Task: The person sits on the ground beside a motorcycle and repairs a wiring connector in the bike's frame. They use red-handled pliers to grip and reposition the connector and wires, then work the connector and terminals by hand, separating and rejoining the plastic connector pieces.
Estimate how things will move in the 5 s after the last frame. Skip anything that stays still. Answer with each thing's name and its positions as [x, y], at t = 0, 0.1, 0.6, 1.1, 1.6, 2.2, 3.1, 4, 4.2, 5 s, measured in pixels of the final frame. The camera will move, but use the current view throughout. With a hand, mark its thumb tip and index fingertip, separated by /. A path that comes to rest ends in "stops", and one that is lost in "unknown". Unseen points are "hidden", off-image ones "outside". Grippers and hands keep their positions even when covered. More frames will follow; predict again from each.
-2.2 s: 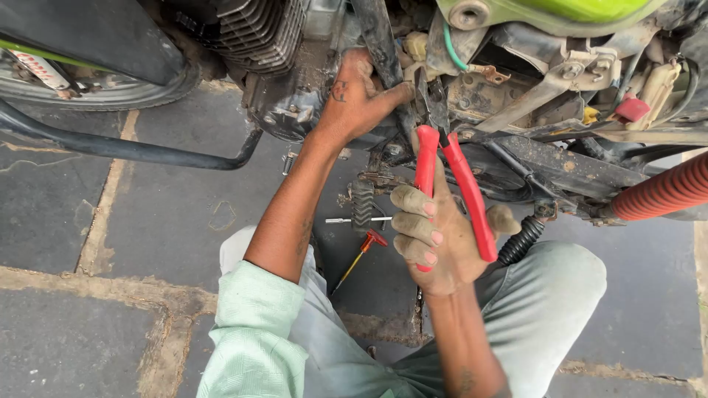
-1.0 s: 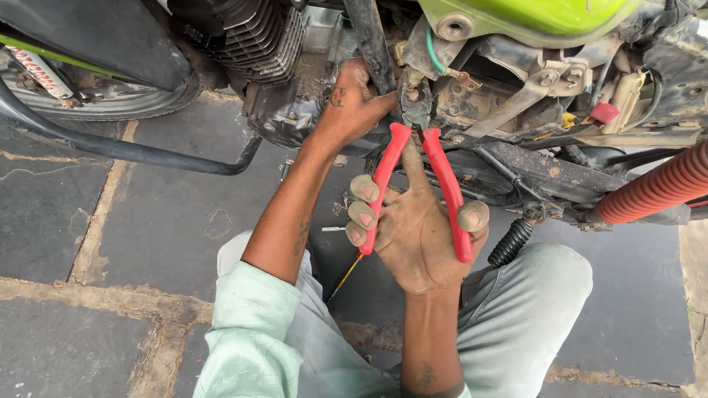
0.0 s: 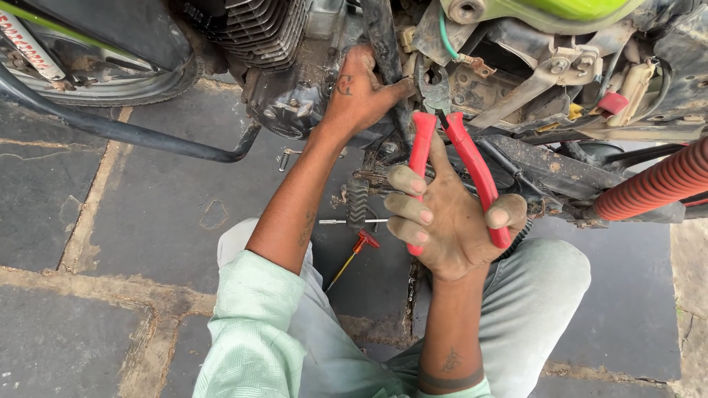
red-handled pliers: [440, 135] [431, 132] [448, 140] [448, 137] [366, 247] [384, 269] [377, 238] [378, 246] stops
left hand: [412, 87]/[391, 63] [408, 88]/[389, 73] [419, 89]/[406, 61] [419, 91]/[397, 63] [408, 80]/[402, 85] [413, 82]/[404, 83] unknown
right hand: [503, 220]/[424, 130] [480, 217]/[414, 118] [527, 228]/[434, 137] [530, 213]/[435, 132] [366, 283]/[365, 236] [383, 290]/[402, 271] [369, 255]/[388, 246] [428, 92]/[431, 83] [432, 93]/[442, 105] [423, 77]/[416, 69]

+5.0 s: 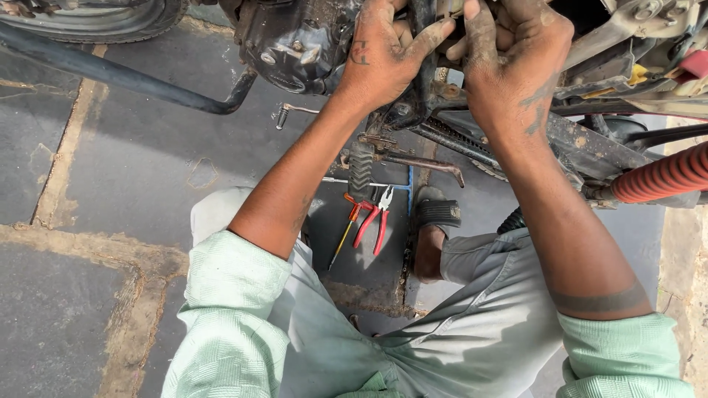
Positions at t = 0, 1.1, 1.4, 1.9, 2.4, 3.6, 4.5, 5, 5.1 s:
yellowish plastic wiring connector: [452, 7] [458, 7] [493, 40] [507, 15] [514, 13] [497, 16] [485, 34] stops
left hand: [446, 31]/outside [461, 39]/outside [451, 42]/outside [439, 49]/outside [411, 44]/outside outside [426, 48]/outside [459, 65]/[472, 26] [462, 64]/[472, 28]
right hand: [471, 6]/outside [479, 1]/[484, 26] [504, 19]/[516, 10] [489, 11]/outside [501, 21]/[519, 32] [472, 34]/[488, 26] [491, 25]/[495, 78] [511, 34]/[501, 61] [510, 34]/[501, 63]

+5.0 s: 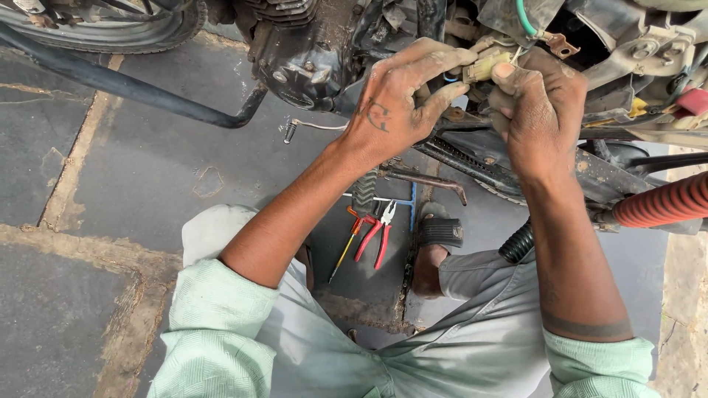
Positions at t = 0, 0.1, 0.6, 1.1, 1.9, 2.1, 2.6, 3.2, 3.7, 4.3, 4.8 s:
yellowish plastic wiring connector: [487, 66] [486, 64] [472, 59] [470, 61] [471, 60] [469, 60] [467, 62] [466, 65] [479, 55] hidden hidden
left hand: [457, 90]/[469, 54] [460, 89]/[470, 57] [460, 93]/[457, 77] [456, 88]/[466, 49] [459, 88]/[475, 54] [458, 90]/[475, 59] [459, 90]/[471, 53] [458, 95]/[462, 59] [458, 88]/[470, 49] [419, 219]/[428, 194] [381, 233]/[376, 221]
right hand: [506, 64]/[497, 88] [506, 63]/[498, 90] [479, 52]/[497, 62] [483, 58]/[480, 48] [485, 62]/[479, 57] [479, 67]/[478, 53] [481, 64]/[475, 46] [490, 61]/[479, 49] [469, 91]/[495, 54] [421, 206]/[418, 199] [396, 229]/[406, 223]

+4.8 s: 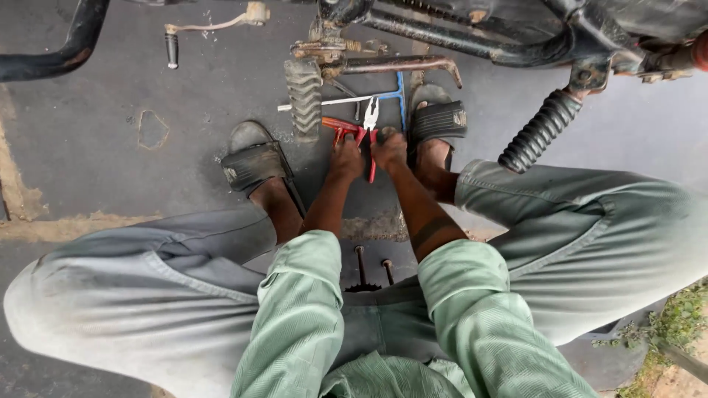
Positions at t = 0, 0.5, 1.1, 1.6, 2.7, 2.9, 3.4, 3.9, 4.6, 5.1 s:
red-handled pliers: [368, 135] [370, 148] [343, 151] [322, 77] [311, 58] [314, 69] [326, 78] [355, 81] [338, 76] [317, 82]
left hand: [358, 148]/[351, 135] [363, 154]/[362, 155] [313, 166]/[319, 151] [286, 131]/[315, 80] outside outside outside outside outside outside
right hand: [372, 141]/[384, 131] [367, 158]/[365, 151] [347, 184]/[343, 170] [356, 224]/[274, 86] [366, 131]/[324, 109] [370, 137]/[317, 77] [376, 150]/[325, 86] [394, 153]/[345, 96] [351, 235]/[351, 186] [342, 176]/[311, 113]

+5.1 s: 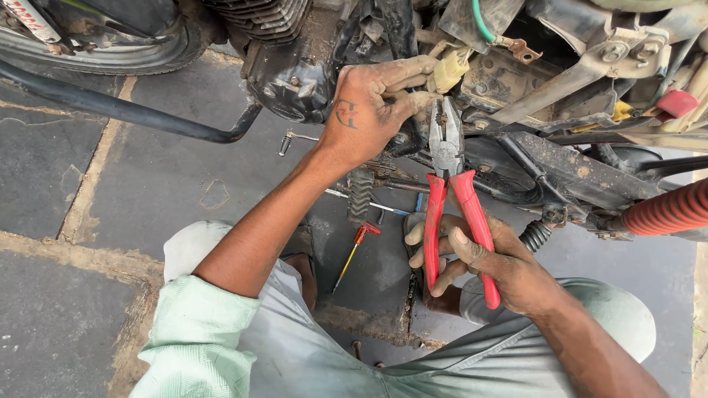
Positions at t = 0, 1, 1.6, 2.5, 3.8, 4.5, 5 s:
left hand: [421, 97]/[431, 56] [431, 104]/[433, 72] [429, 104]/[432, 73] [432, 106]/[432, 74] [418, 106]/[439, 71] stops
right hand: [456, 233]/[423, 199] [454, 229]/[429, 214] [454, 230]/[432, 212] [446, 227]/[425, 218] [450, 228]/[429, 235] [463, 232]/[430, 249] [439, 250]/[426, 250]

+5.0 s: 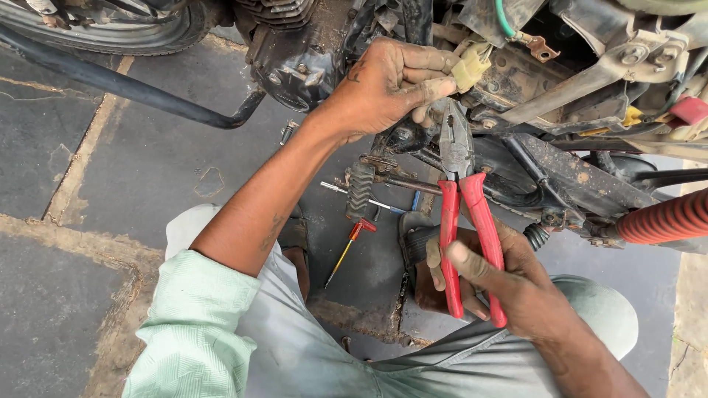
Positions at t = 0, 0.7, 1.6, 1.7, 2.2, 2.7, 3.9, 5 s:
red-handled pliers: [461, 186] [468, 177] [480, 173] [479, 173] [478, 178] stops
left hand: [451, 87]/[464, 62] [450, 91]/[462, 59] [449, 88]/[459, 64] [449, 88]/[459, 64] [448, 89]/[458, 69] [449, 91]/[457, 69] [449, 100]/[464, 63] [448, 100]/[450, 69]
right hand: [455, 250]/[439, 250] [467, 230]/[434, 212] [482, 222]/[450, 219] [484, 223]/[450, 220] [488, 228]/[454, 221] [483, 225]/[449, 221] [477, 224]/[448, 210] [480, 222]/[449, 221]

